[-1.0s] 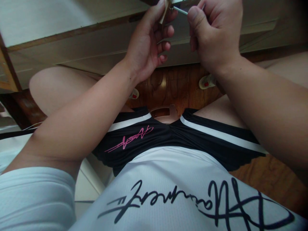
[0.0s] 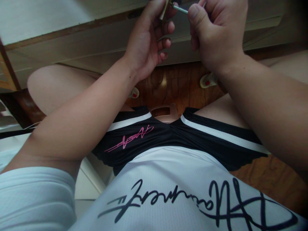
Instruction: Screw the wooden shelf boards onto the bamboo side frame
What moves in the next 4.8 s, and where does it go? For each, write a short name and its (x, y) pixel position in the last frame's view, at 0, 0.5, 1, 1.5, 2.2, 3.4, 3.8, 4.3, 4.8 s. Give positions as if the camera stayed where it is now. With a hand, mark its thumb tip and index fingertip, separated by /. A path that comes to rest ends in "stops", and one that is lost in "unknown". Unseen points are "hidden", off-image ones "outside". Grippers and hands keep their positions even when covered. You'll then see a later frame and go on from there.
left hand: outside/(178, 13) outside/(178, 12) outside/(178, 15) outside/(178, 14) outside/(184, 1) (162, 2)/(181, 10) stops
right hand: (191, 1)/(192, 34) outside/(190, 34) (186, 21)/(184, 29) (190, 4)/(192, 32) (186, 19)/(185, 34) (187, 7)/(184, 40) (187, 2)/(183, 35) outside/(186, 36) (187, 2)/(187, 36)

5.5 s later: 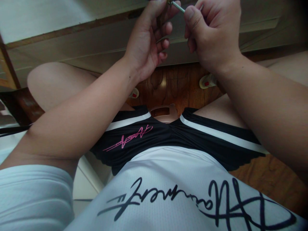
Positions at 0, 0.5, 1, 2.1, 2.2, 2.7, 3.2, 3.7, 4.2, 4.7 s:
left hand: outside/(180, 12) outside/(180, 11) outside/(181, 9) (161, 1)/(176, 12) (160, 1)/(176, 12) (160, 3)/(176, 13) outside/(175, 13) outside/(175, 14) outside/(173, 16) outside/(175, 16)
right hand: (188, 3)/(185, 36) (187, 3)/(185, 35) (186, 4)/(183, 37) (188, 4)/(186, 35) (187, 5)/(185, 36) (186, 6)/(185, 37) (185, 8)/(185, 38) (184, 12)/(183, 39) (177, 22)/(179, 43) (178, 24)/(177, 36)

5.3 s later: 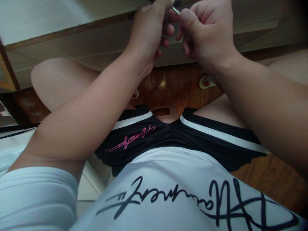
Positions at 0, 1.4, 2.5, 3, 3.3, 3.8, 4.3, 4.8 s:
silver hex key: (177, 12) (179, 12) (182, 12) (182, 13) (183, 12) (183, 14) stops
right hand: (178, 12)/(179, 41) (184, 5)/(184, 38) (186, 7)/(189, 35) (184, 8)/(191, 36) (185, 8)/(191, 36) (187, 9)/(192, 35) (190, 11)/(195, 34) (190, 11)/(197, 35)

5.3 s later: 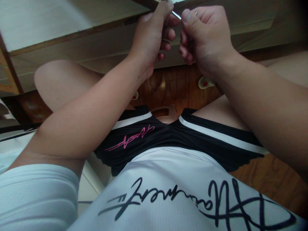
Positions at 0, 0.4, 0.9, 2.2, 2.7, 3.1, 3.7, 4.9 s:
left hand: (171, 1)/(177, 24) (171, 0)/(179, 22) outside/(176, 25) outside/(176, 26) (171, 0)/(177, 25) (170, 0)/(177, 25) (169, 1)/(176, 25) outside/(176, 25)
right hand: (182, 13)/(186, 40) (177, 26)/(180, 45) (178, 15)/(181, 43) (178, 22)/(182, 43) (177, 24)/(176, 40) (176, 27)/(177, 42) (178, 14)/(180, 43) (175, 17)/(180, 42)

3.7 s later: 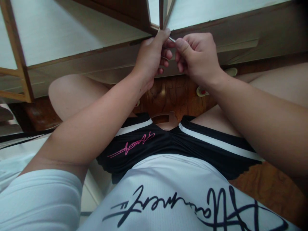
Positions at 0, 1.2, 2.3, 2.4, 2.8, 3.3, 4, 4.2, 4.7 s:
right hand: (175, 40)/(177, 61) (172, 44)/(177, 61) (176, 34)/(181, 58) (177, 35)/(182, 58) (175, 36)/(184, 59) (176, 38)/(182, 59) (173, 47)/(178, 65) (172, 41)/(175, 67) (174, 35)/(181, 60)

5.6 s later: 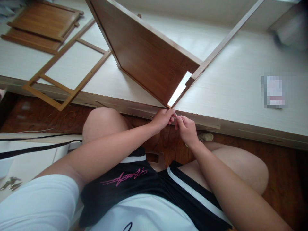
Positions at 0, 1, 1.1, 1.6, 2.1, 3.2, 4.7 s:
left hand: (175, 110)/(176, 118) (175, 110)/(175, 117) (175, 110)/(175, 117) (175, 110)/(175, 118) (175, 109)/(175, 117) (174, 109)/(174, 117) (91, 132)/(99, 135)

